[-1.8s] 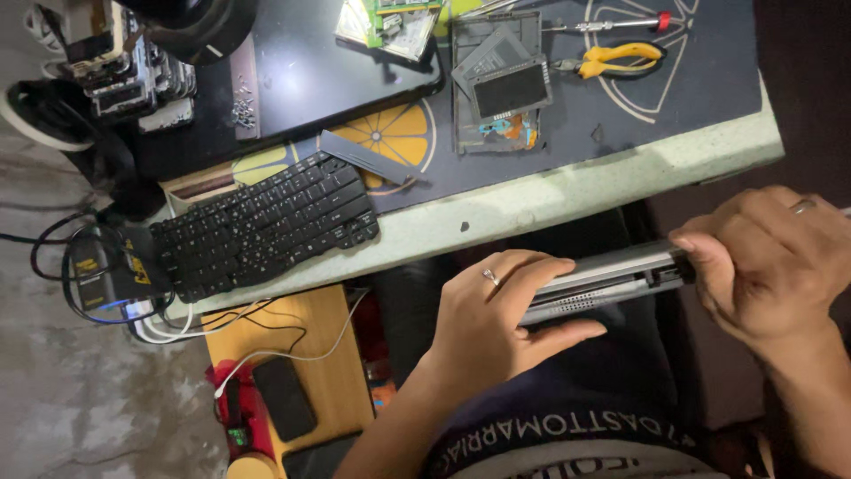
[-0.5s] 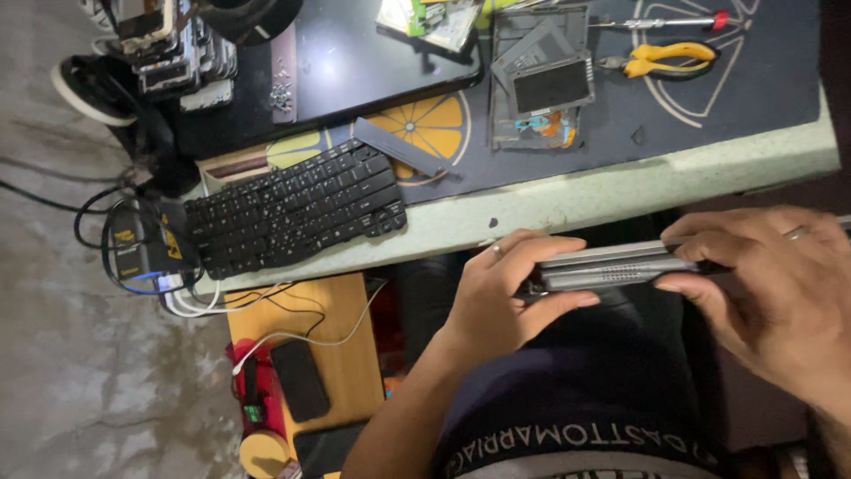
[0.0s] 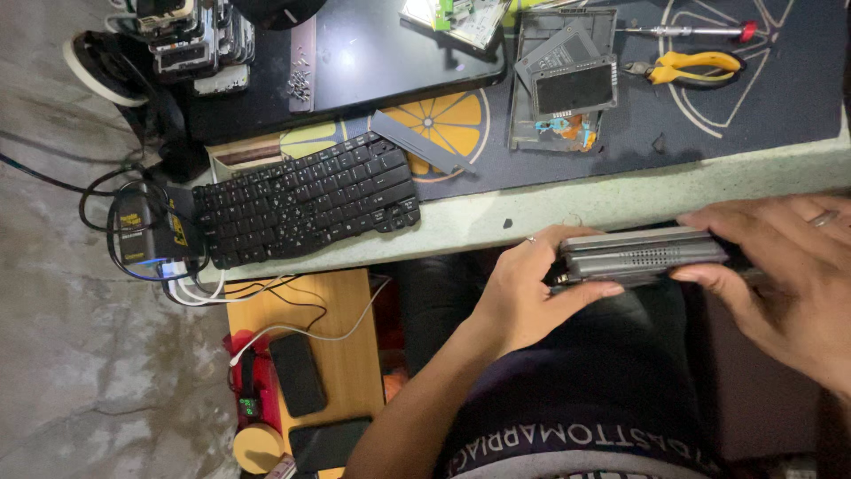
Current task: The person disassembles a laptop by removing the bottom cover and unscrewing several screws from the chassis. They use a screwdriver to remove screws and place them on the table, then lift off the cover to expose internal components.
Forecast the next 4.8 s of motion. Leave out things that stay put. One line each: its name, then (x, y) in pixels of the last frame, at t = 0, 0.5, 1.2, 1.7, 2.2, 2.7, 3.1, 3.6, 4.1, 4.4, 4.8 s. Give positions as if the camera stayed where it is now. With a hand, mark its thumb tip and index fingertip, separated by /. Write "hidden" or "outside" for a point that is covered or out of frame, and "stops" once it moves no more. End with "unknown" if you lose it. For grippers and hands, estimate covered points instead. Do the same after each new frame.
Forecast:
dark gray laptop: (645, 259) (660, 236) (683, 242) (741, 216) (697, 254) (692, 268) (683, 279) (684, 267) (678, 246) (643, 248) (621, 256)
left hand: (622, 289)/(597, 236) (615, 266)/(588, 192) (611, 245)/(583, 188) (657, 311)/(589, 216) (689, 323)/(644, 261) (694, 324)/(645, 271) (686, 333)/(642, 272) (677, 342)/(623, 271) (557, 285)/(533, 254) (536, 303)/(500, 292) (292, 109)/(289, 107)
right hand: (677, 275)/(694, 221) (677, 224)/(695, 179) (660, 221)/(718, 176) outside (844, 246)/(809, 189) outside/(797, 212) outside/(789, 216) (829, 204)/(805, 208) (628, 188)/(681, 159) (585, 214)/(632, 175) (573, 228)/(607, 179)

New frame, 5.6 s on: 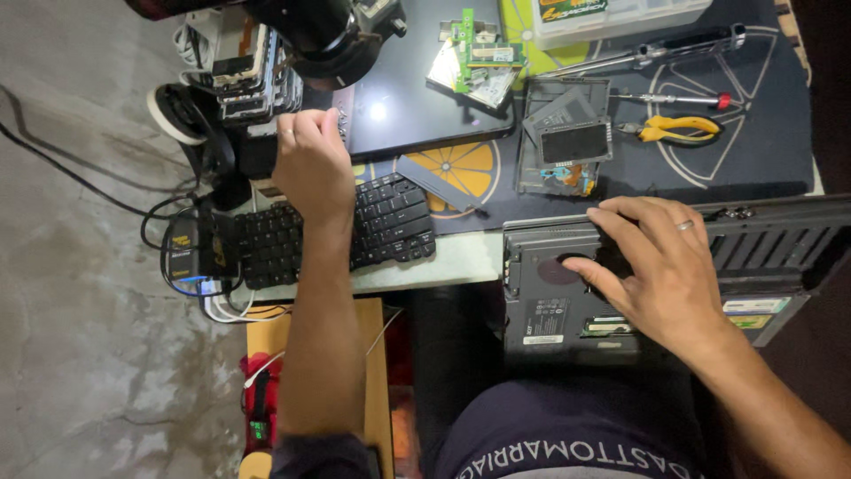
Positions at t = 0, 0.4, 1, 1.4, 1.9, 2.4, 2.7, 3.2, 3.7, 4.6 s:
small silver screwdriver with red cap: (675, 100) (669, 97) (690, 209) (668, 309) (652, 320) (620, 325) (581, 315) (547, 294) (540, 288) (525, 274)
tiny screw: hidden hidden hidden (580, 263) (574, 272) (566, 280) (544, 276) (513, 255) (514, 253) hidden
left hand: (334, 109)/(323, 121) (531, 180)/(537, 185) (547, 235)/(566, 239) (563, 254)/(587, 271) (557, 260)/(573, 274) (554, 269)/(568, 282) (530, 272)/(540, 274) (506, 268)/(528, 258) (508, 272)/(534, 271) (524, 255)/(512, 213)
right hand: (572, 266)/(596, 213) (695, 100)/(712, 94) (726, 223)/(725, 201) (683, 317)/(694, 302) (668, 332)/(682, 316) (634, 349)/(648, 338) (596, 338)/(608, 324) (575, 322)/(562, 300) (561, 338)/(546, 295) (543, 321)/(556, 304)

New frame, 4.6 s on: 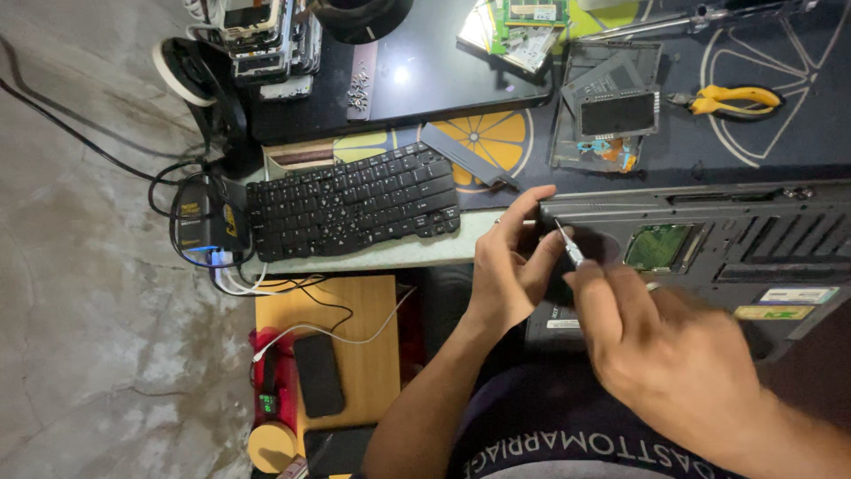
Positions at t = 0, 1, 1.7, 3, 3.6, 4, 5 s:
small silver screwdriver with red cap: (573, 251) (577, 258) (573, 252) (571, 252) (709, 250) (741, 211) outside
left hand: (564, 232)/(553, 188) (567, 233)/(551, 192) (566, 235)/(551, 192) (557, 238)/(548, 195) (579, 246)/(560, 196) (621, 244)/(621, 202) (705, 241)/(696, 180)
right hand: (589, 302)/(605, 285) (591, 295)/(636, 314) (600, 296)/(616, 283) (576, 287)/(608, 303) (718, 298)/(726, 273) (753, 242)/(750, 226) outside

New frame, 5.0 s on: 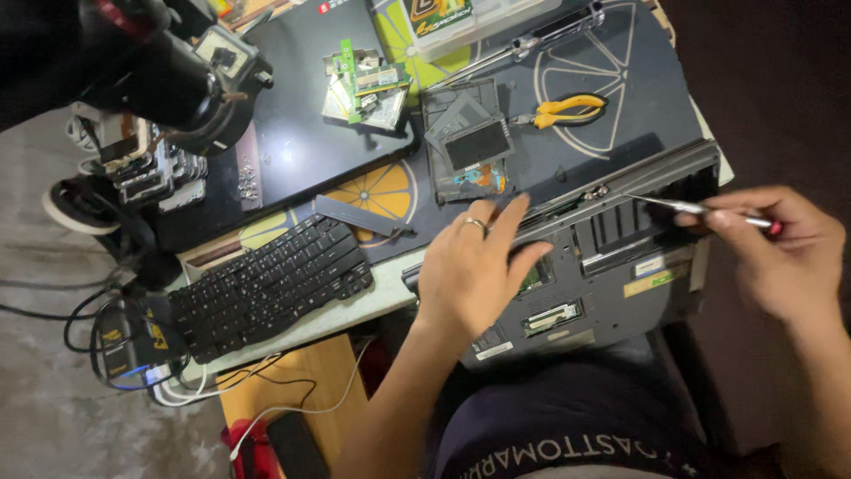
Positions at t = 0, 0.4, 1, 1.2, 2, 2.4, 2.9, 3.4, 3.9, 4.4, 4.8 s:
dark gray laptop: (578, 266) (583, 261) (577, 265) (576, 262) (634, 253) (607, 260) (549, 265) (530, 269) (534, 272) (536, 271) (548, 270)
small silver screwdriver with red cap: (702, 210) (693, 220) (758, 169) (762, 158) (643, 144) (568, 135) (442, 187) (445, 182) (449, 180) (444, 180) (462, 243)
left hand: (546, 248)/(521, 198) (559, 249)/(550, 209) (556, 249)/(543, 215) (556, 248)/(541, 211) (569, 304)/(522, 258) (520, 298)/(503, 270) (482, 321)/(434, 342) (223, 217)/(220, 222) (221, 181)/(215, 187) (273, 187)/(279, 192) (416, 229)/(422, 220)
right hand: (718, 212)/(717, 210) (705, 231)/(705, 214) (696, 180)/(712, 153) (696, 182)/(711, 151) (722, 189)/(718, 140) (552, 163)/(555, 117) (435, 212)/(429, 186) (434, 215)/(432, 181) (437, 216)/(433, 181) (426, 217)/(418, 174) (477, 252)/(458, 226)

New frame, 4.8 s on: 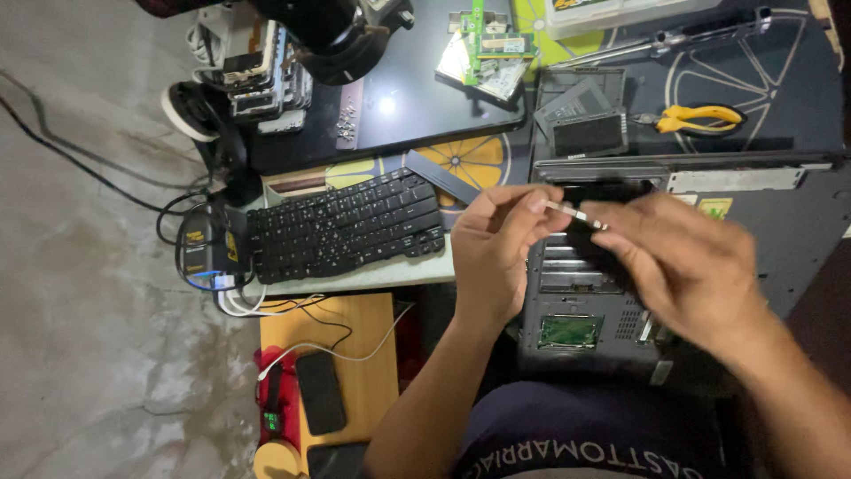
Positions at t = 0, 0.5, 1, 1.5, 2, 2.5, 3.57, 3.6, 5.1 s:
dark gray laptop: (672, 269) (672, 269) (672, 269) (672, 269) (672, 269) (672, 269) (687, 265) (686, 265) (626, 271)
small silver screwdriver with red cap: (588, 220) (579, 253) (581, 260) (621, 238) (591, 220) (567, 212) (556, 192) (557, 195) hidden
tiny screw: (547, 202) (550, 240) (555, 245) (567, 193) (549, 182) (547, 186) hidden hidden hidden
left hand: (534, 197)/(540, 190) (534, 232)/(542, 232) (547, 239)/(556, 239) (561, 209)/(575, 195) (555, 218)/(568, 184) (555, 224)/(576, 203) (553, 197)/(548, 174) (553, 201)/(548, 176) (565, 209)/(527, 163)
right hand: (599, 233)/(592, 201) (600, 278)/(592, 246) (611, 292)/(600, 264) (621, 255)/(659, 251) (598, 239)/(616, 235) (588, 266)/(575, 230) (584, 234)/(602, 233) (581, 231)/(604, 238) (576, 224)/(594, 220)

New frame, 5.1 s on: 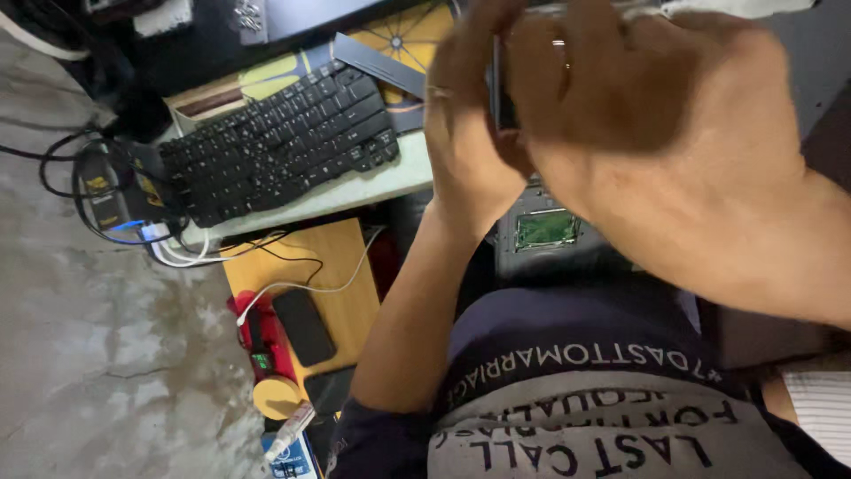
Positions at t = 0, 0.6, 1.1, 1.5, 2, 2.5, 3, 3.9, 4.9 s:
dark gray laptop: (638, 146) (674, 115) (710, 119) (725, 114) (746, 114) (795, 105) (786, 117) (778, 121) (808, 106)
small silver screwdriver with red cap: hidden hidden hidden hidden hidden hidden hidden (703, 71) (804, 62)
left hand: (549, 76)/(494, 5) (536, 58)/outside (559, 69)/outside (548, 90)/(493, 15) (542, 77)/(509, 2) (551, 79)/outside (552, 89)/(524, 7) (555, 76)/outside (687, 14)/outside
right hand: (567, 91)/(593, 80) (542, 64)/(575, 61) (557, 98)/(583, 95) (549, 99)/(582, 86) (553, 98)/(570, 90) (560, 117)/(577, 103) (557, 130)/(569, 94) (707, 121)/(759, 81) (827, 79)/(833, 73)

